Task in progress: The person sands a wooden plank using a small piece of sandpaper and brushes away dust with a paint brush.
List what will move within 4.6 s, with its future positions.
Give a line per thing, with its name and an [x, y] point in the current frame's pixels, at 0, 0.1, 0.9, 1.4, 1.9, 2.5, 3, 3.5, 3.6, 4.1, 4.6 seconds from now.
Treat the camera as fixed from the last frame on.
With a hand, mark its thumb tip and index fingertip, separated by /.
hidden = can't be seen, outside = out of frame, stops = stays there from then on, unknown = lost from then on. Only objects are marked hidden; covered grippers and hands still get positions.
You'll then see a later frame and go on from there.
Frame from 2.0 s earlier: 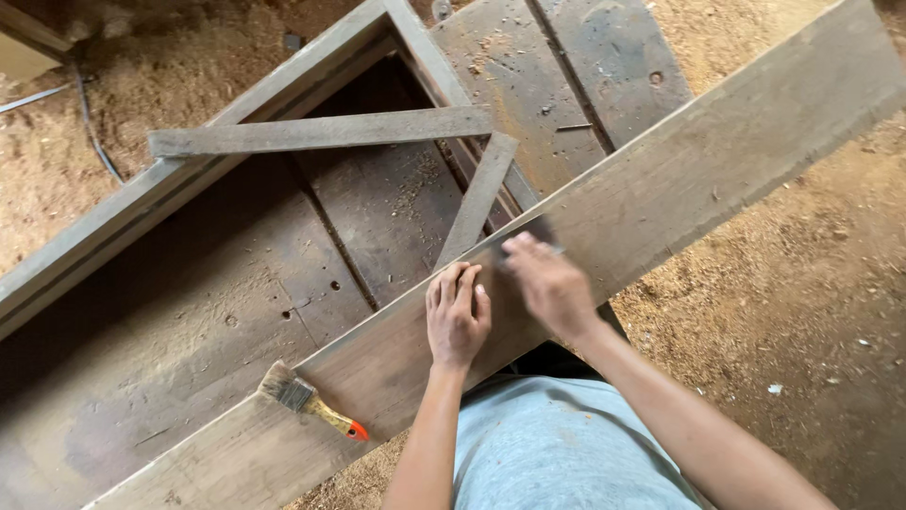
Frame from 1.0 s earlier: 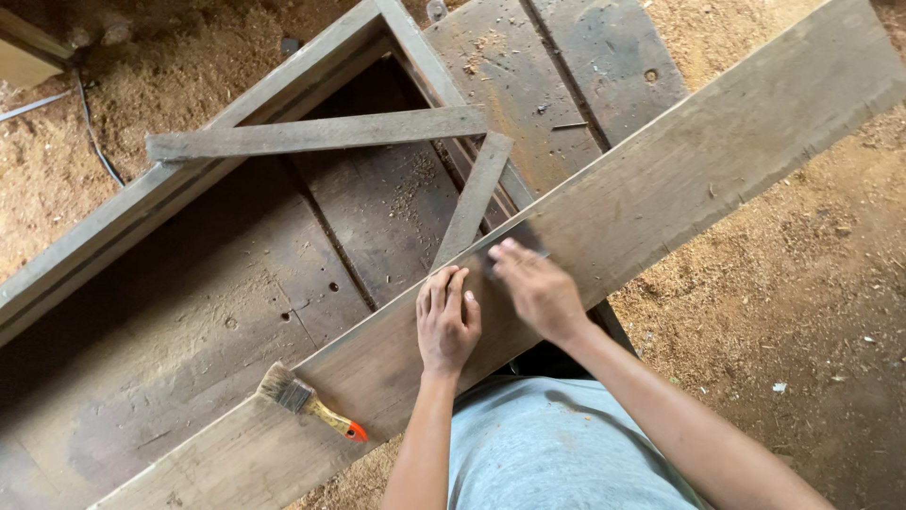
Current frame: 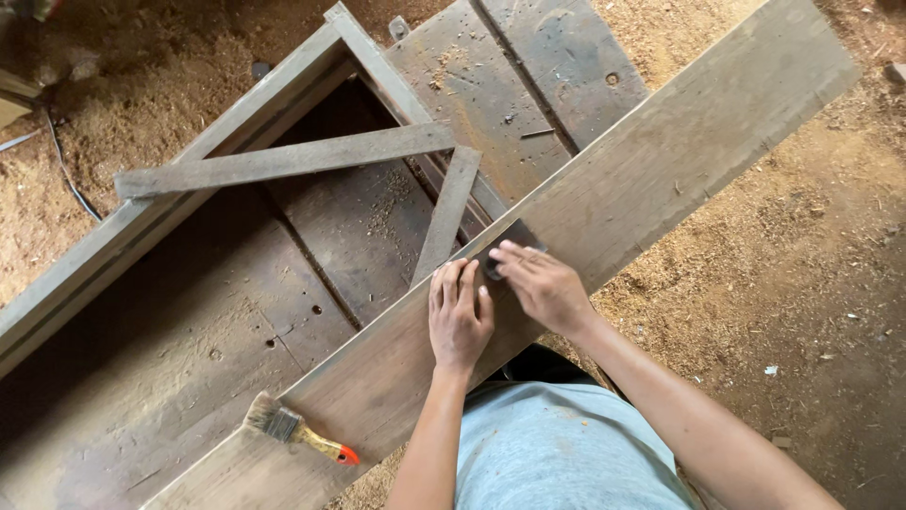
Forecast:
small dark piece of sandpaper: [510, 249] [532, 225] [526, 246] [532, 236] [539, 222] [535, 226] [538, 215] [535, 220] [545, 217] [547, 229] [528, 259]
left hand: [484, 288]/[472, 261] [482, 290]/[472, 262] [494, 282]/[484, 251] [496, 290]/[487, 255] [490, 291]/[484, 255] [492, 292]/[486, 257] [493, 291]/[486, 258] [495, 292]/[488, 260] [495, 293]/[487, 261] [495, 292]/[488, 265] [498, 292]/[492, 269]
right hand: [511, 269]/[502, 255] [520, 257]/[513, 247] [527, 265]/[515, 252] [526, 261]/[516, 245] [526, 254]/[518, 239] [523, 253]/[517, 237] [525, 247]/[516, 229] [525, 245]/[520, 228] [527, 245]/[522, 225] [535, 257]/[527, 239] [532, 271]/[522, 255]

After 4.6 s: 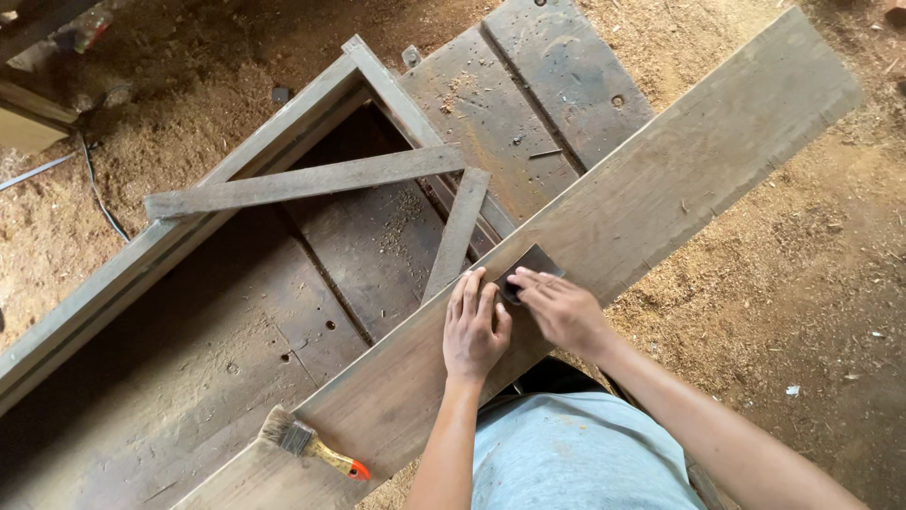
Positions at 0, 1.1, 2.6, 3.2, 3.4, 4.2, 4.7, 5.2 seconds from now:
small dark piece of sandpaper: [528, 272] [554, 260] [561, 283] [588, 281] [598, 282] [575, 304] [579, 290] [574, 295]
left hand: [499, 305]/[492, 281] [499, 306]/[496, 275] [514, 314]/[513, 281] [516, 314]/[515, 281] [516, 313]/[517, 279] [516, 308]/[516, 278] [519, 303]/[517, 277] [519, 300]/[517, 274]
right hand: [532, 284]/[522, 268] [544, 289]/[536, 271] [560, 307]/[553, 289] [580, 305]/[572, 292] [583, 304]/[576, 290] [567, 317]/[565, 303] [572, 306]/[571, 290] [574, 308]/[569, 296]

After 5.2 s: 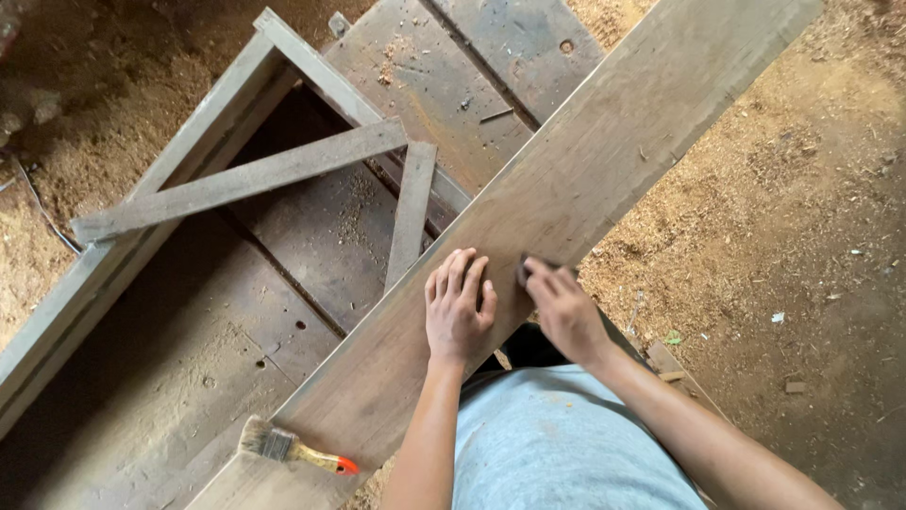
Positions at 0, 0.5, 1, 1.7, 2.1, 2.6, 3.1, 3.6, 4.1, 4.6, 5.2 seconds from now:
small dark piece of sandpaper: [542, 271] [580, 233] [553, 252] [566, 168] [532, 184] [545, 154] [514, 199] [537, 169] [525, 194] [543, 179] [551, 170]
left hand: [487, 284]/[482, 258] [483, 284]/[479, 258] [489, 277]/[483, 246] [498, 252]/[491, 226] [501, 253]/[492, 225] [497, 243]/[485, 217] [489, 249]/[481, 221] [488, 250]/[479, 223] [487, 251]/[477, 223] [483, 263]/[474, 236] [486, 259]/[476, 238]
right hand: [544, 283]/[537, 272] [557, 259]/[554, 251] [545, 268]/[540, 253] [548, 199]/[537, 180] [530, 208]/[518, 192] [536, 194]/[525, 180] [522, 205]/[508, 191] [526, 203]/[517, 184] [534, 208]/[522, 196] [536, 200]/[528, 191] [536, 198]/[533, 196]

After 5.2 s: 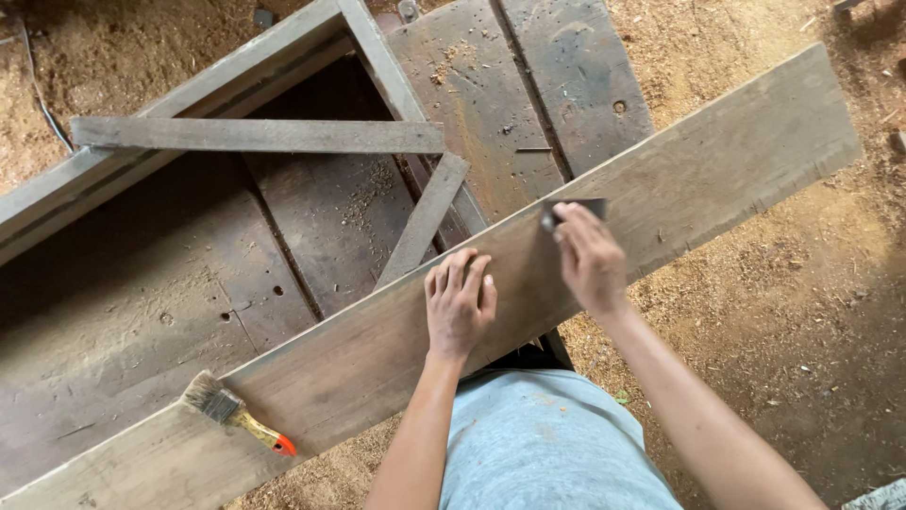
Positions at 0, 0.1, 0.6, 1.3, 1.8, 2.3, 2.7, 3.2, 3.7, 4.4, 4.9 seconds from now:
small dark piece of sandpaper: [572, 215] [531, 242] [580, 203] [563, 209] [539, 230] [529, 246] [545, 242] [552, 238] [577, 224] [595, 222] [548, 257]
left hand: [486, 281]/[483, 258] [491, 277]/[488, 254] [499, 270]/[497, 249] stops
right hand: [549, 237]/[547, 234] [538, 250]/[534, 243] [550, 223]/[549, 221] [547, 230]/[541, 212] [539, 251]/[532, 238] [537, 258]/[530, 248] [549, 261]/[540, 243] [548, 255]/[543, 238] [562, 247]/[558, 232] [567, 249]/[564, 238] [556, 259]/[549, 251]

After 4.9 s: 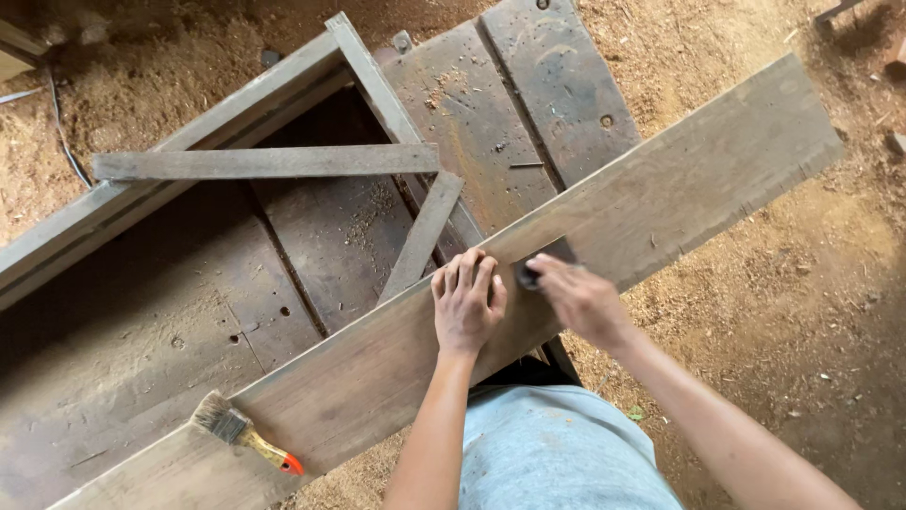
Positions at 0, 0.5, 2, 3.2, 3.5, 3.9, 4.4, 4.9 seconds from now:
small dark piece of sandpaper: [544, 264] [586, 240] [597, 240] [624, 257] [622, 265] [636, 260] [610, 289] [620, 278]
left hand: [495, 276]/[489, 257] [494, 278]/[488, 259] [494, 277]/[488, 258] [497, 274]/[491, 257] [498, 273]/[494, 251] [524, 270]/[517, 240] [533, 271]/[530, 245] [533, 271]/[530, 248]
right hand: [551, 265]/[544, 257] [565, 264]/[559, 256] [571, 267]/[565, 260] [603, 278]/[596, 261] [609, 278]/[601, 266] [615, 286]/[606, 279] [612, 304]/[603, 292] [604, 302]/[591, 295]

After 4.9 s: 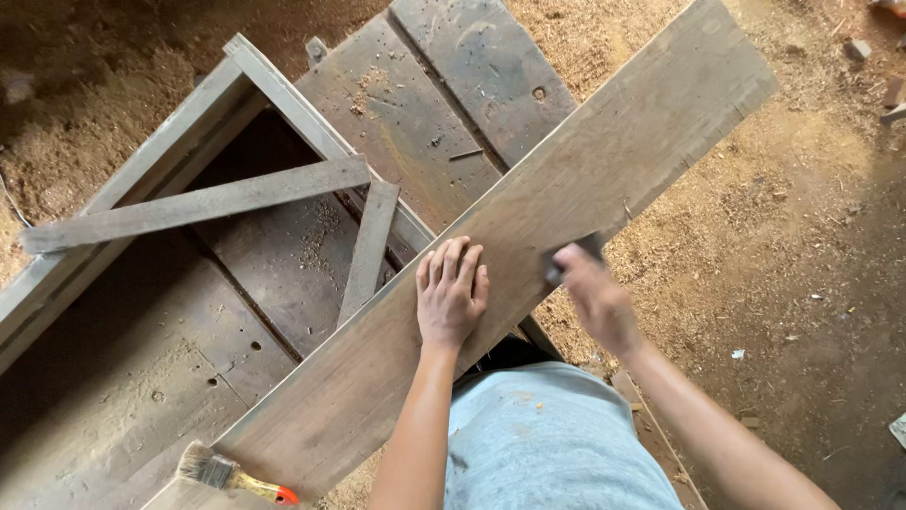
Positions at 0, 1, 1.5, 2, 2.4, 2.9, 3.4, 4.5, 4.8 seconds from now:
small dark piece of sandpaper: [573, 259] [541, 258] [572, 194] [535, 189] [550, 168] [499, 208] [511, 200] [454, 246] [465, 235]
left hand: [482, 270]/[475, 248] [482, 264]/[476, 243] [484, 263]/[477, 243] [489, 262]/[480, 242] [491, 252]/[483, 230] [471, 274]/[464, 250] [457, 281]/[448, 257] [432, 306]/[418, 284] [411, 318]/[397, 298]
right hand: [561, 287]/[549, 281] [546, 263]/[541, 260] [546, 222]/[541, 218] [530, 209]/[524, 195] [529, 197]/[523, 183] [505, 217]/[497, 209] [494, 228]/[491, 219] [454, 264]/[445, 244] [454, 255]/[449, 236]

